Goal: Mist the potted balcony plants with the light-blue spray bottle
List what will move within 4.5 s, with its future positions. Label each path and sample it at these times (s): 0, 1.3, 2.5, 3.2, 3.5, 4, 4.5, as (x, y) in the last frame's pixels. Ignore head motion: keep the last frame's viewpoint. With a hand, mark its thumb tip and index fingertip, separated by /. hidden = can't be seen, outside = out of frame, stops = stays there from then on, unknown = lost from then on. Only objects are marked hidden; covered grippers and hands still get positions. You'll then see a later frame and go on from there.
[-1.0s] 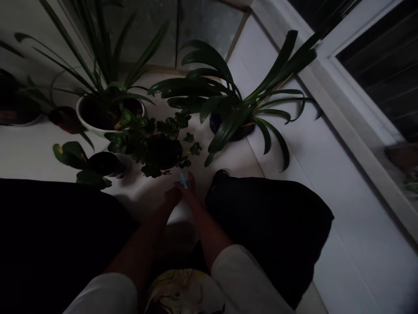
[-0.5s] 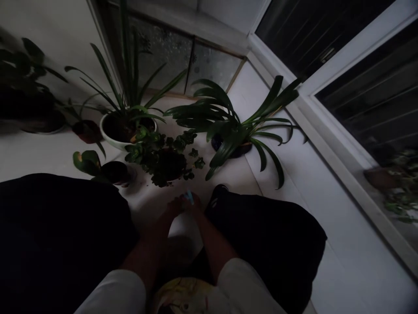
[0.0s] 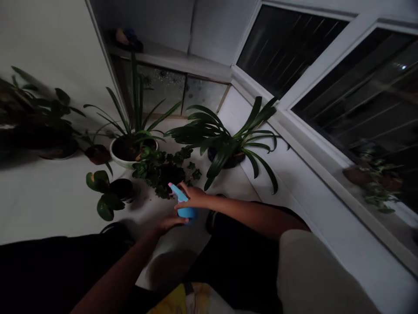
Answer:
light-blue spray bottle with pink collar: (184, 206) (200, 120) (216, 133) (201, 219) (201, 218) (200, 218) (200, 214)
left hand: (187, 220)/(191, 211) (181, 128)/(189, 128) (203, 140)/(205, 135) (194, 212)/(199, 214) (192, 212)/(200, 217) (195, 216)/(198, 220) (196, 215)/(197, 217)
right hand: (175, 210)/(174, 192) (213, 137)/(206, 110) (234, 131)/(234, 102) (192, 194)/(194, 193) (189, 186)/(190, 185) (186, 190)/(186, 189) (193, 187)/(192, 188)

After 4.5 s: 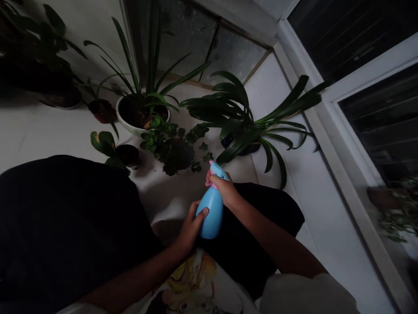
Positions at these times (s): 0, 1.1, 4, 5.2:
light-blue spray bottle with pink collar: (212, 207) (185, 205) (184, 196) (198, 211)
left hand: (208, 208)/(206, 206) (178, 181)/(168, 171) (184, 204)/(185, 181) (203, 210)/(194, 177)
right hand: (209, 178)/(208, 177) (183, 232)/(188, 192) (193, 161)/(186, 156) (191, 197)/(190, 182)

